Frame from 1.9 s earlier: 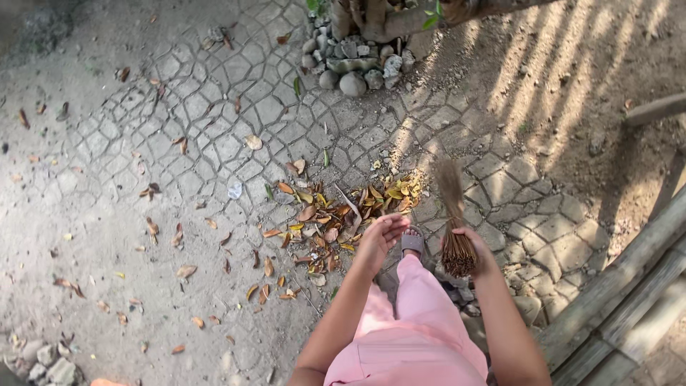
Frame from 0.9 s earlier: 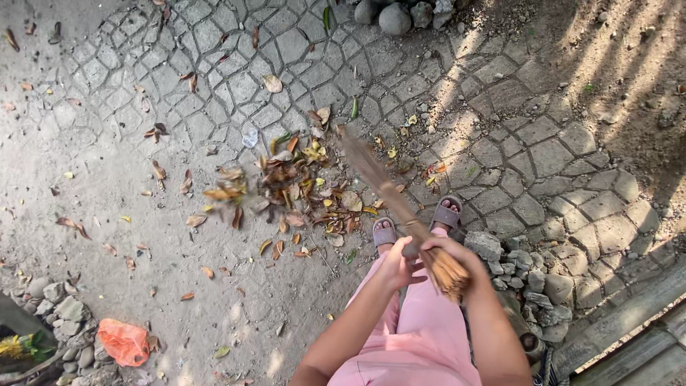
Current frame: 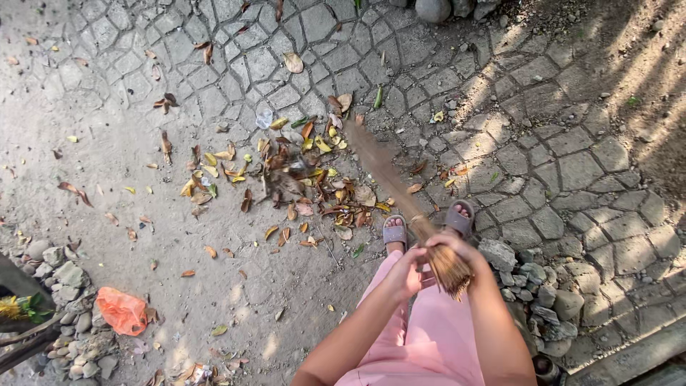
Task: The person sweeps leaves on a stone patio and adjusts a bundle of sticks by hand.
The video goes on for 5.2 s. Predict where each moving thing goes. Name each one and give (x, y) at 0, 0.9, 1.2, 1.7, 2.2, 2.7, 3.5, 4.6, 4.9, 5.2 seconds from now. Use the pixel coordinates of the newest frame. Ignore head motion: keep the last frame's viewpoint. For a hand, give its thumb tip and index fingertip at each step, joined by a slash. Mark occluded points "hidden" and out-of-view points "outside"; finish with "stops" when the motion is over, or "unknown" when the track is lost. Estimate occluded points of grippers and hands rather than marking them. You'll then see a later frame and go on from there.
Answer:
brown stick broom: (408, 209) (497, 223) (486, 229) (347, 261) (436, 261) (365, 284) (306, 292) (284, 278) (355, 220) (370, 199)
left hand: (421, 249)/(430, 248) (482, 260)/(477, 258) (458, 255)/(466, 263) (358, 297)/(370, 294) (397, 304)/(401, 301) (347, 295)/(349, 279) (296, 321)/(291, 310) (287, 306)/(288, 292) (312, 286)/(318, 271) (325, 264)/(330, 255)
right hand: (431, 240)/(422, 239) (485, 250)/(480, 250) (464, 246)/(457, 247) (351, 287)/(349, 289) (408, 290)/(410, 287) (382, 319)/(376, 316) (335, 321)/(337, 328) (304, 295)/(304, 298) (368, 256)/(368, 256) (363, 226)/(366, 231)

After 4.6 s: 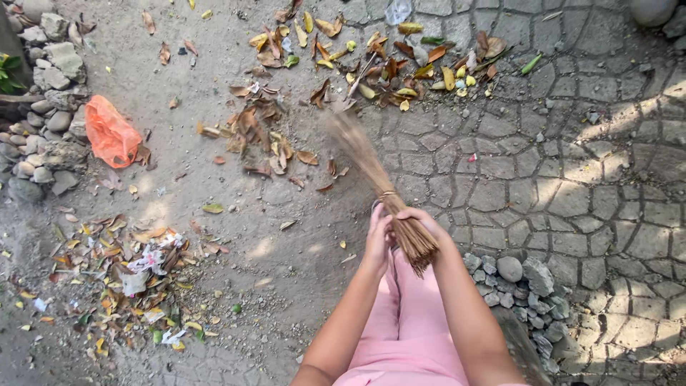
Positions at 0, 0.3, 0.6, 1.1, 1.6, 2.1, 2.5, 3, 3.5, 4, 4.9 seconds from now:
brown stick broom: (383, 188) (510, 168) (521, 156) (411, 138) (583, 106) (417, 134) (524, 134) (423, 167) (484, 211) (444, 172) (403, 79)
left hand: (387, 219)/(382, 206) (437, 211)/(438, 200) (450, 197)/(446, 191) (444, 174)/(435, 170) (497, 171)/(489, 166) (467, 169)/(435, 178) (500, 174)/(468, 171) (476, 189)/(448, 178) (451, 226)/(449, 212) (460, 214)/(462, 198) (476, 83)/(456, 77)
right hand: (402, 217)/(391, 220) (509, 212)/(495, 213) (497, 180)/(489, 187) (458, 168)/(447, 175) (563, 146)/(557, 151) (456, 162)/(444, 164) (518, 180)/(511, 177) (459, 200)/(444, 193) (472, 223)/(460, 226) (462, 203)/(449, 202) (452, 88)/(445, 103)

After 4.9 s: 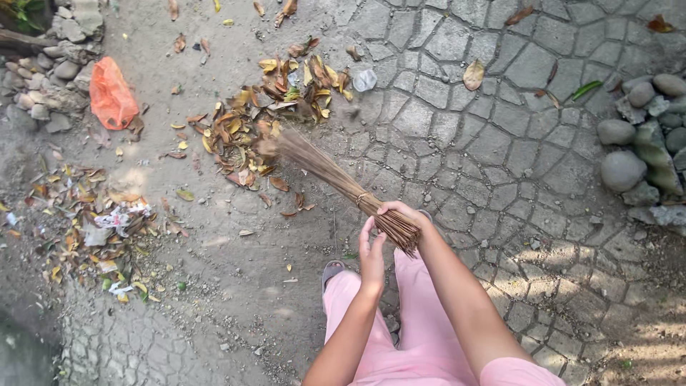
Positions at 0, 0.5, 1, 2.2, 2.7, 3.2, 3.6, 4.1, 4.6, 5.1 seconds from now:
brown stick broom: (346, 188) (538, 176) (501, 156) (643, 91) (454, 117) (519, 120) (514, 129) (421, 111) (375, 99) (409, 12)
left hand: (382, 235)/(374, 218) (464, 219)/(465, 203) (462, 183)/(456, 167) (581, 149)/(534, 139) (522, 143)/(487, 139) (487, 162)/(482, 148) (467, 150)/(474, 142) (408, 131)/(415, 121) (358, 115)/(352, 101) (446, 26)/outside
right hand: (381, 213)/(374, 220) (516, 219)/(522, 209) (515, 195)/(498, 198) (609, 131)/(601, 130) (495, 155)/(477, 148) (529, 153)/(520, 144) (491, 148)/(487, 148) (428, 144)/(416, 153) (379, 113)/(372, 123) (436, 51)/(420, 54)

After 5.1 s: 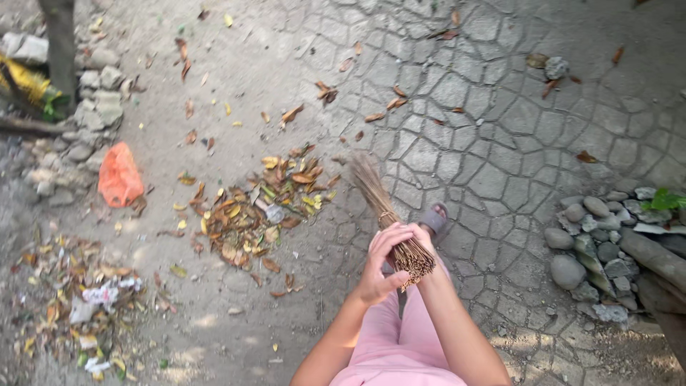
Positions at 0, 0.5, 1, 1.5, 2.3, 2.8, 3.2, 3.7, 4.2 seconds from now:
brown stick broom: (387, 218) (535, 120) outside outside outside outside outside outside outside
left hand: (408, 275)/(410, 235) (563, 152)/(553, 104) outside outside outside outside outside outside outside
right hand: (407, 224)/(396, 226) (529, 132)/(518, 131) (531, 18)/(516, 16) outside outside outside outside outside outside

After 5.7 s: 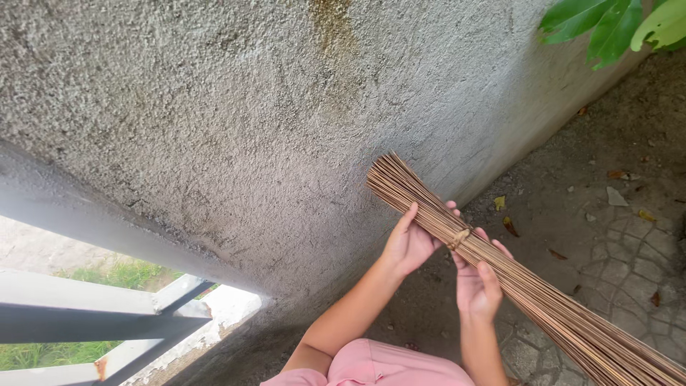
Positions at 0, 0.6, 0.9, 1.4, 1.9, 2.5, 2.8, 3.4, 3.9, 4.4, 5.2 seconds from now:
brown stick broom: (502, 268) (465, 269) (475, 280) (492, 294) (430, 281) (480, 308) (505, 299) (502, 231) (524, 223) (522, 212) (575, 211)
left hand: (412, 203)/(438, 201) (378, 205)/(397, 200) (383, 209)/(399, 205) (374, 214)/(381, 202) (413, 269)/(407, 242) (483, 335)/(498, 315) (484, 322)/(521, 286) (491, 248)/(483, 243) (504, 192)/(505, 203) (517, 179)/(507, 191) (553, 185)/(552, 196)
right hand: (484, 264)/(495, 241) (447, 263)/(462, 243) (445, 270)/(456, 246) (459, 279)/(460, 257) (440, 278)/(420, 275) (488, 300)/(467, 293) (509, 300)/(490, 296) (487, 249)/(479, 250) (499, 222)/(501, 228) (494, 210)/(486, 212) (549, 209)/(547, 215)

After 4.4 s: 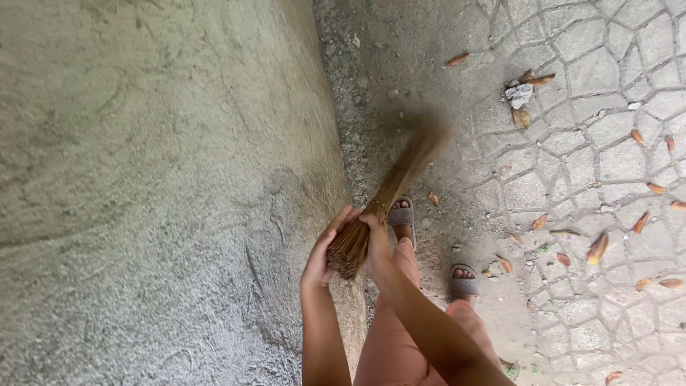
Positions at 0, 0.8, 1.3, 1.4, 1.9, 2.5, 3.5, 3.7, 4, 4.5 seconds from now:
brown stick broom: (388, 195) (434, 115) outside outside outside outside outside outside outside outside
left hand: (335, 230)/(346, 205) (376, 151)/(391, 135) (395, 26)/(387, 16) outside outside outside outside outside outside outside
right hand: (363, 216)/(360, 215) (406, 141)/(413, 140) (397, 24)/(401, 11) (400, 5)/outside outside outside outside outside outside outside

